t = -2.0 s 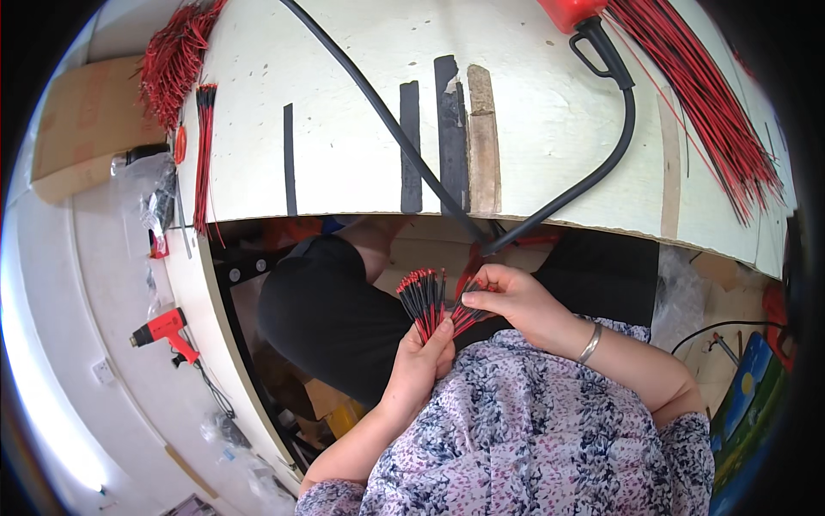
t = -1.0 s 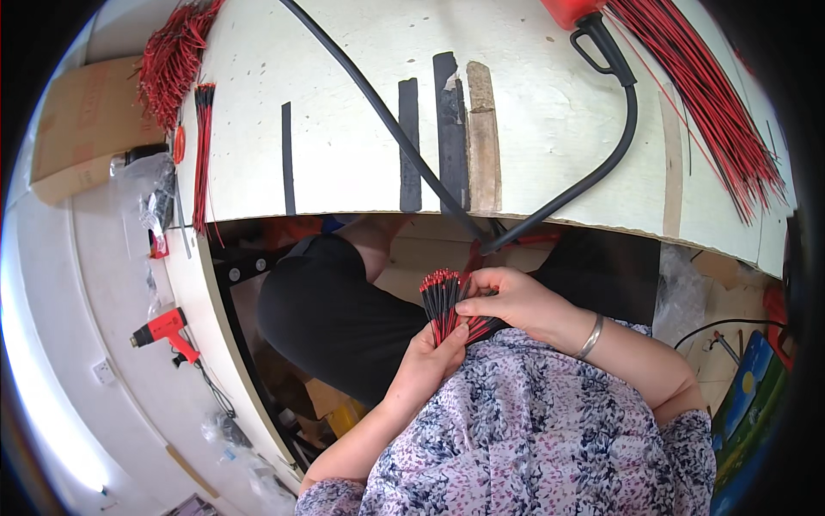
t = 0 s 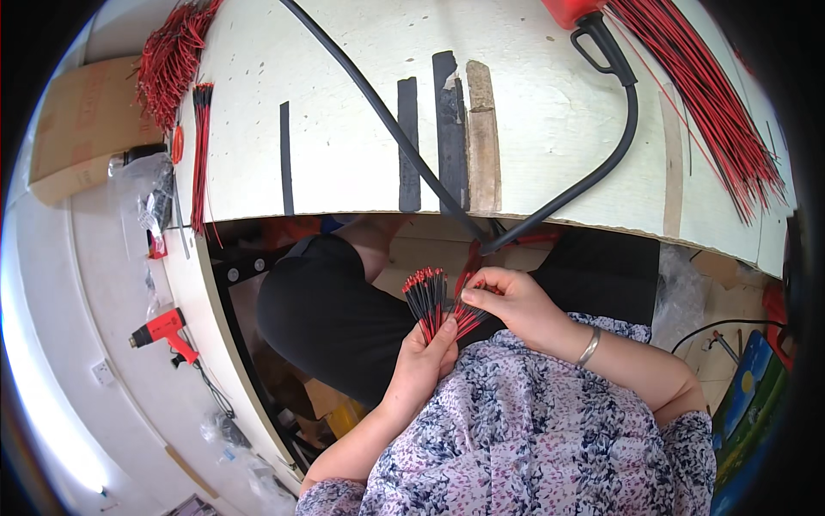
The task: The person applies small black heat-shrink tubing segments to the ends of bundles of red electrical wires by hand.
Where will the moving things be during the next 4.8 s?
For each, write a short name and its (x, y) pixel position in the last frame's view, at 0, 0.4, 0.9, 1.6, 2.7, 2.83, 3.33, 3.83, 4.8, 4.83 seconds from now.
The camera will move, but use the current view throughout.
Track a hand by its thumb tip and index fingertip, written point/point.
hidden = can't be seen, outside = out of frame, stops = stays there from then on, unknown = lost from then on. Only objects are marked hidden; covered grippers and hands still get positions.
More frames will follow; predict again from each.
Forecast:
left hand: (451, 320)/(458, 324) (455, 321)/(458, 333) (461, 323)/(462, 338) (461, 322)/(458, 343) stops

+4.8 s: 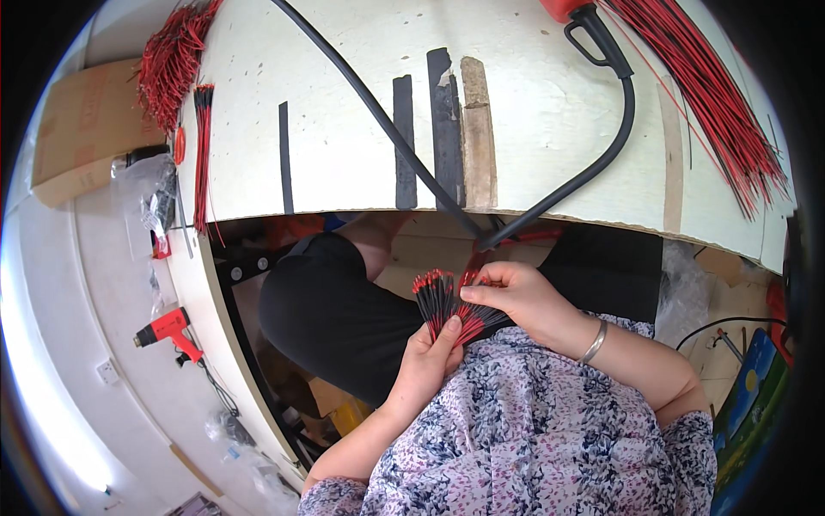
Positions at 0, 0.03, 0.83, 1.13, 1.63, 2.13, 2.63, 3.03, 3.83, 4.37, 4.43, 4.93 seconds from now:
right hand: (467, 296)/(468, 298) (468, 293)/(469, 298) (468, 295)/(466, 295) (475, 276)/(469, 283) (465, 306)/(461, 304) (467, 294)/(465, 295) (466, 302)/(465, 302) (467, 306)/(462, 304) (474, 296)/(472, 297) (468, 301)/(467, 299) (469, 299)/(468, 297) (469, 306)/(460, 297)

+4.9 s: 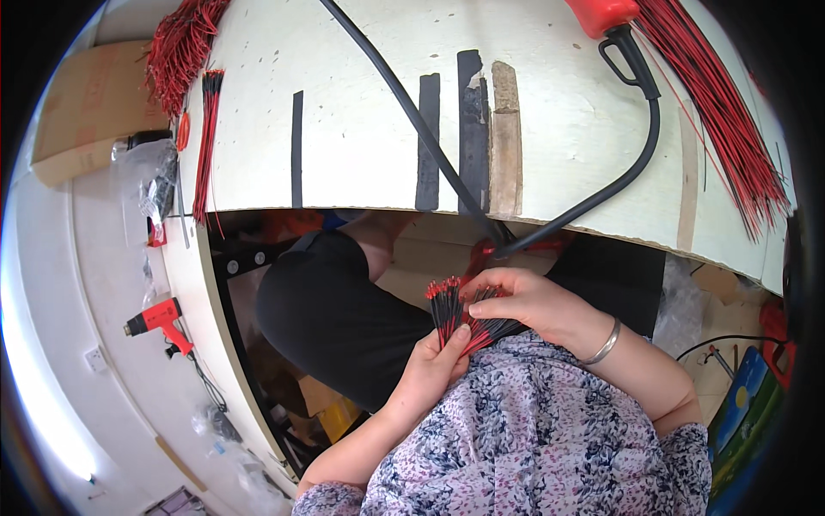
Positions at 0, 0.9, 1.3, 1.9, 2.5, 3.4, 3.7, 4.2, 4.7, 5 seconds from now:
bundle of red wires with black heat-shrink sleeves: (455, 321) (455, 323) (456, 324) (461, 325) (463, 325) (457, 323) (461, 326) (469, 328) (464, 325) (471, 327)
right hand: (473, 312)/(464, 303) (476, 311)/(476, 309) (479, 312)/(478, 308) (480, 311)/(480, 307) (477, 312)/(469, 304) (479, 312)/(475, 308) (476, 316)/(468, 315) (473, 309)/(467, 309) (478, 307)/(476, 311) (472, 316)/(476, 316)

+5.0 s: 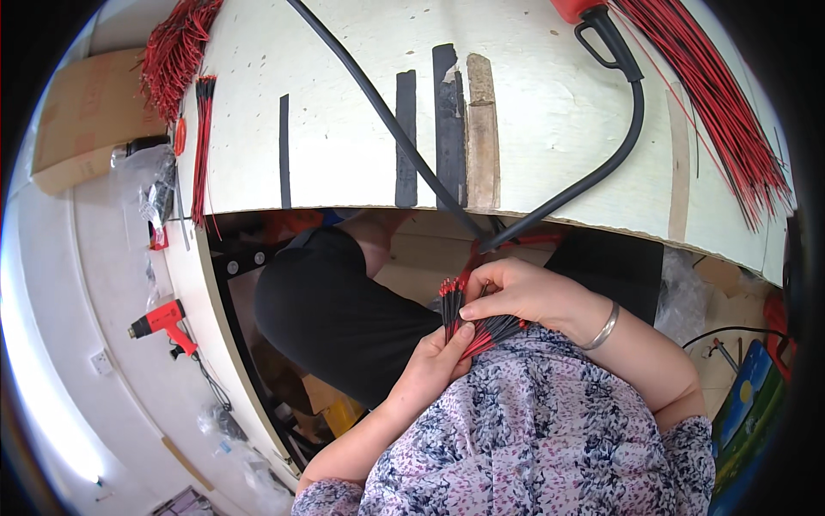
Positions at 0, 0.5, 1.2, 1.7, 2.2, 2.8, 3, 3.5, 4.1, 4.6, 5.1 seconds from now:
right hand: (465, 311)/(469, 311) (474, 305)/(473, 303) (475, 313)/(472, 310) (477, 287)/(473, 292) (480, 298)/(476, 295) (475, 311)/(472, 308) (470, 306)/(472, 308) (476, 314)/(471, 311) (477, 306)/(477, 303) stops

